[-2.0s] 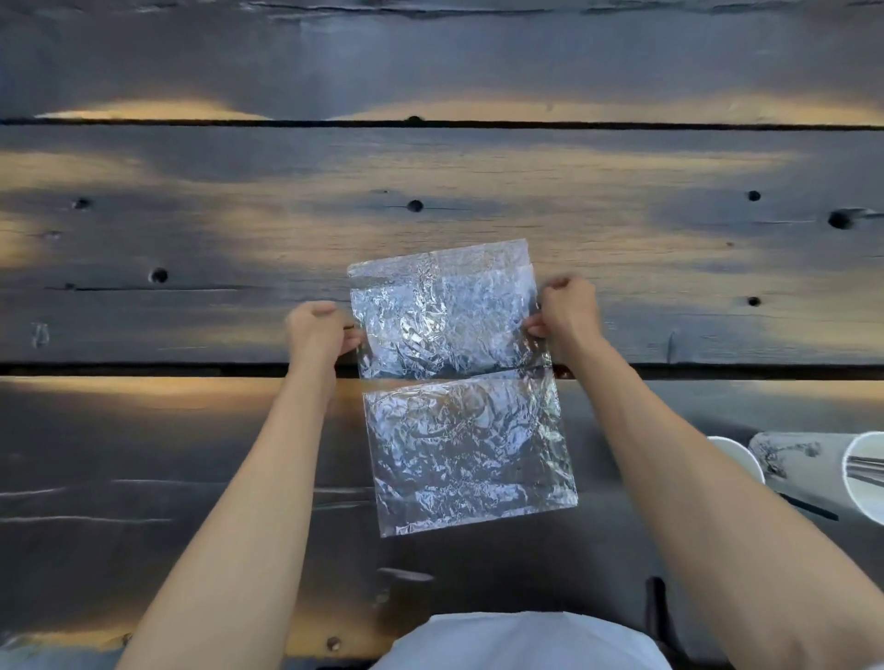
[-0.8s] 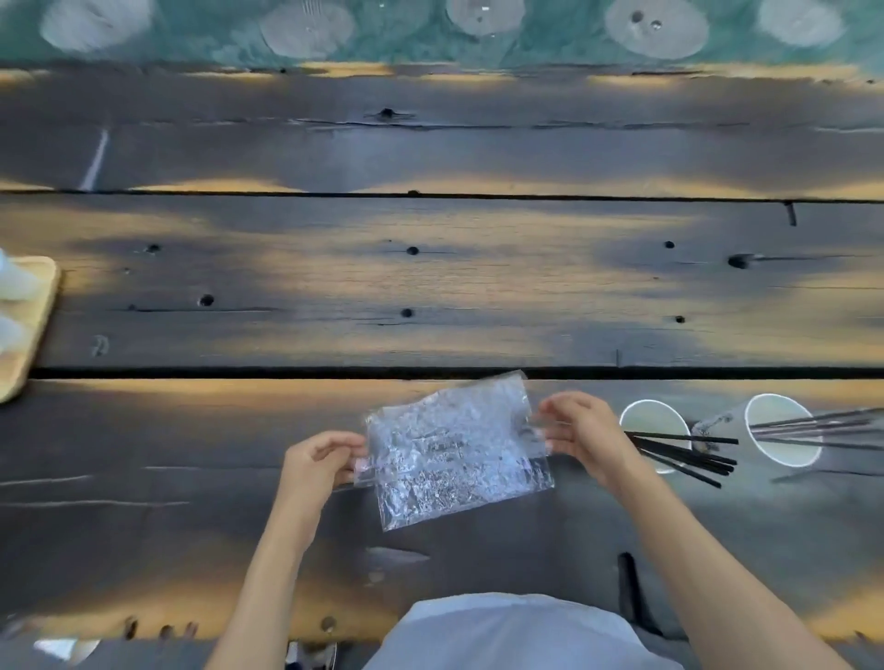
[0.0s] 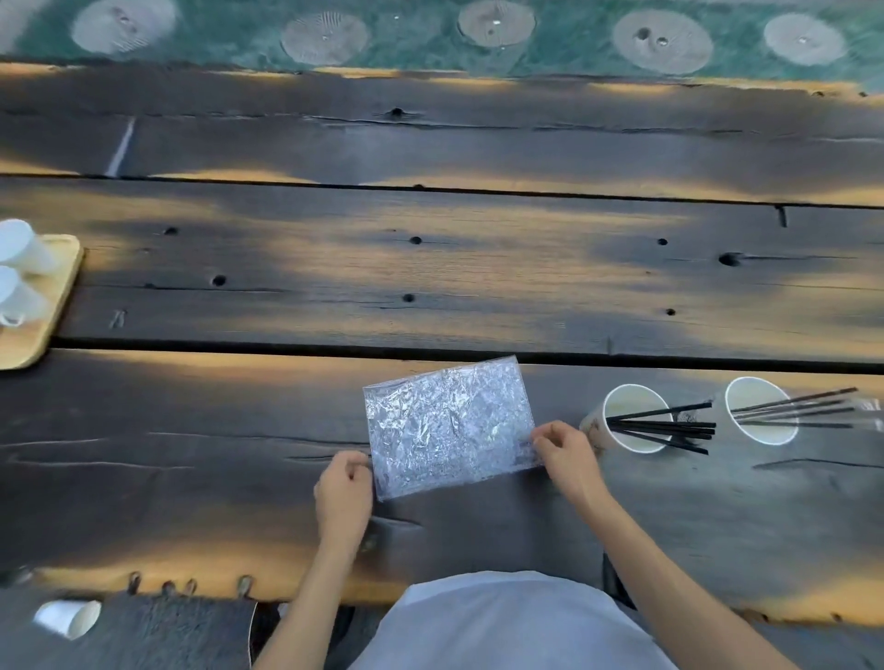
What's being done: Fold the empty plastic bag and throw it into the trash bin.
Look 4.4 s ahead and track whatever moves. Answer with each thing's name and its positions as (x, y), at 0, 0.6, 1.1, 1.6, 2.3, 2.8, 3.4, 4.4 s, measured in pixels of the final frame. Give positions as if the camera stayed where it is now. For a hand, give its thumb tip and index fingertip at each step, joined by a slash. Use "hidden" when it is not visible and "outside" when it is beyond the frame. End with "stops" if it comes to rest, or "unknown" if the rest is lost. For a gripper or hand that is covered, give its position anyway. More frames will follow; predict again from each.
clear plastic bag: (450, 427) (452, 424) (444, 411) (442, 401) (446, 402) (459, 404) (455, 417) (469, 443)
left hand: (359, 473)/(373, 465) (382, 479)/(394, 483) (419, 443)/(435, 403) (443, 427)/(415, 406) (405, 361)/(395, 335) (408, 392)/(410, 390) (400, 397)/(406, 394) (411, 430)/(412, 412)
right hand: (538, 444)/(528, 441) (541, 452)/(533, 451) (514, 426)/(506, 408) (525, 401)/(530, 390) (503, 364)/(509, 350) (514, 355)/(512, 350) (507, 395)/(499, 396) (519, 395)/(506, 398)

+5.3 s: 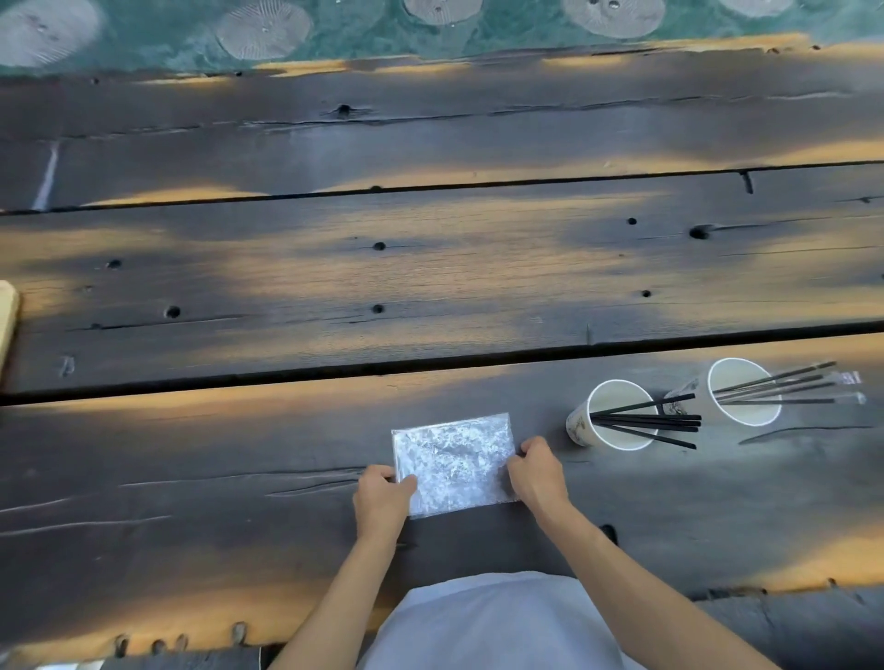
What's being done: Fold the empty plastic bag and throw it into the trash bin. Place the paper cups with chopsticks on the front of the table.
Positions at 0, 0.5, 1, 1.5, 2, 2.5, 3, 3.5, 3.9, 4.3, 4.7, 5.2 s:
clear plastic bag: (454, 464) (442, 487) (391, 575) outside outside (335, 636) (315, 627) (315, 627) (315, 627) hidden hidden hidden
left hand: (411, 478)/(403, 485) (420, 524)/(412, 526) outside outside outside outside outside outside outside outside (641, 375)/(487, 225) (764, 402)/(671, 317)
right hand: (521, 464)/(520, 460) (499, 476)/(515, 484) (437, 565)/(446, 577) outside (309, 668)/outside (324, 624)/(317, 635) (314, 627)/(314, 633) outside outside (197, 597)/(160, 390) (725, 324)/(793, 150) (880, 392)/outside

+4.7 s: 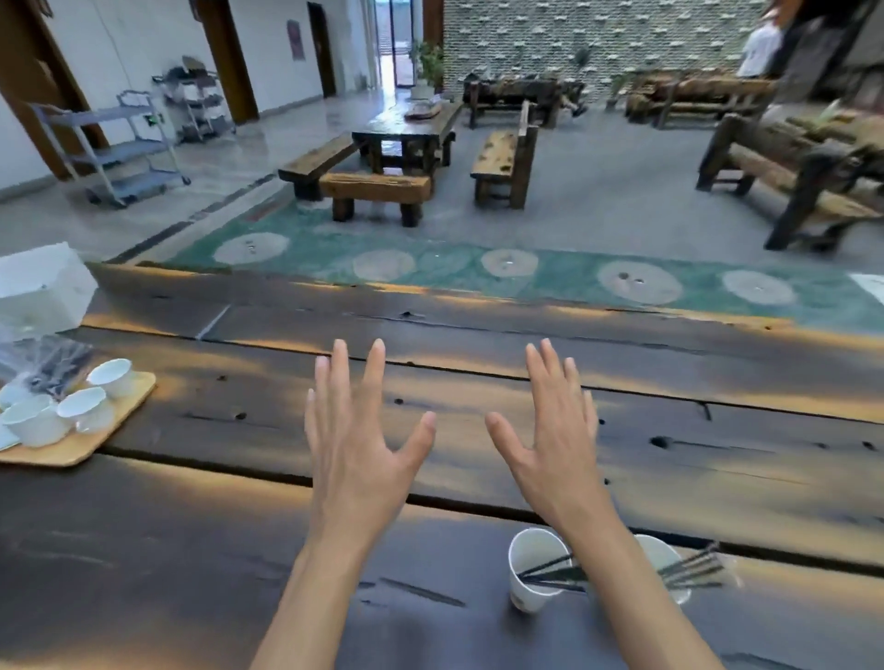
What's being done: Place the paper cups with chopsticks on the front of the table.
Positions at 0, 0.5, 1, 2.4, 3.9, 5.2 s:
paper cup with black chopsticks: (539, 569) (539, 569) (539, 569) (530, 532) (505, 334) (542, 293)
paper cup with wrapped chopsticks: (662, 571) (662, 571) (662, 571) (642, 540) (563, 340) (586, 302)
left hand: (431, 412)/(376, 339) (566, 500)/(514, 434) (564, 608)/(500, 540) (559, 561)/(530, 522) (520, 344)/(499, 324) (548, 313)/(519, 263)
right hand: (492, 412)/(530, 345) (647, 510)/(676, 450) (677, 660)/(698, 640) (617, 556)/(644, 530) (549, 345)/(570, 331) (594, 301)/(625, 271)

